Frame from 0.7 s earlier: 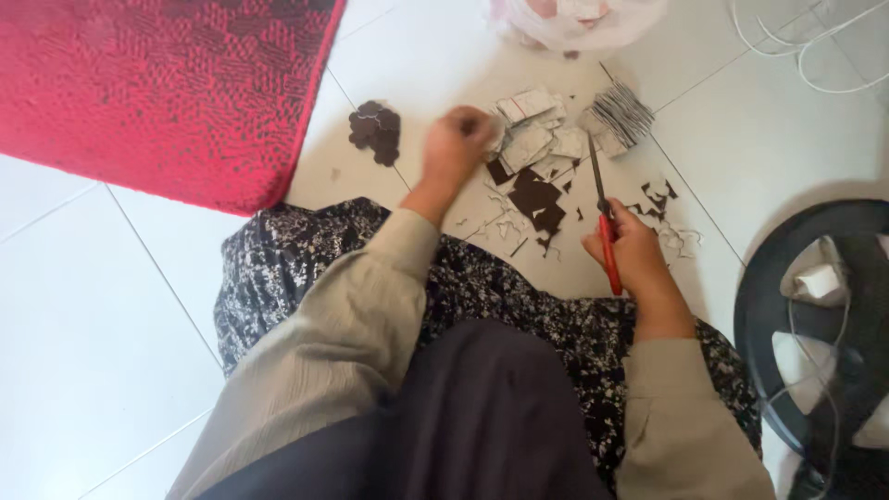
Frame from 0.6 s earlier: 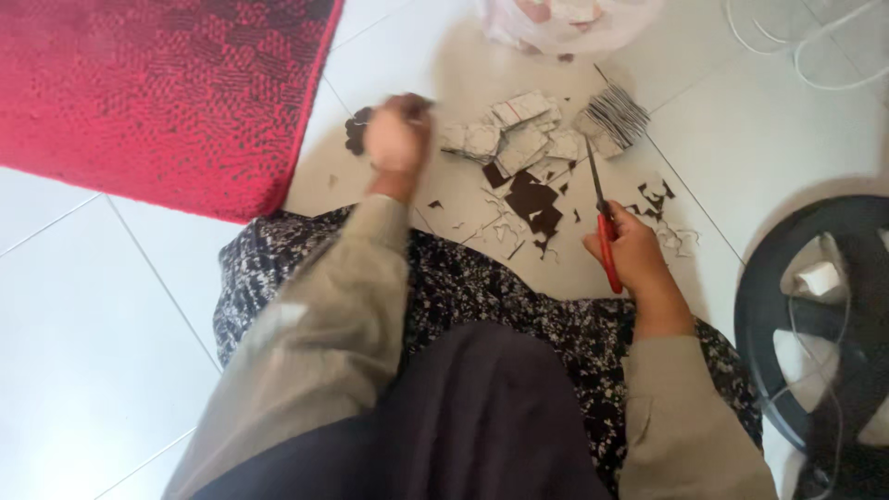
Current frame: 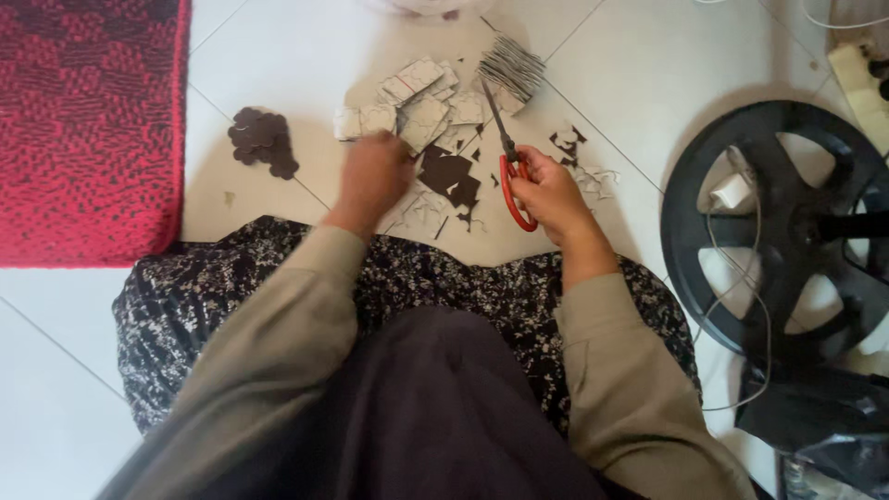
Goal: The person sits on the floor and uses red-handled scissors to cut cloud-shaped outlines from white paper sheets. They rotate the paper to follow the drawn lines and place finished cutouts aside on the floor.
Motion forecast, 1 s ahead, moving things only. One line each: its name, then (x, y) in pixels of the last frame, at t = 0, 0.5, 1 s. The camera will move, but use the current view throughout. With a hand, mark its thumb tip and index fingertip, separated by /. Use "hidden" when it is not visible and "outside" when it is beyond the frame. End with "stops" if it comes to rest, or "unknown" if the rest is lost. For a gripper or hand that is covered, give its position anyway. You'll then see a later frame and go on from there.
red-handled scissors: (508, 153) (531, 142) (545, 155)
left hand: (405, 160)/(404, 154) (446, 184)/(444, 163) (452, 171)/(455, 159)
right hand: (509, 180)/(503, 155) (515, 162)/(518, 146) (532, 174)/(530, 160)

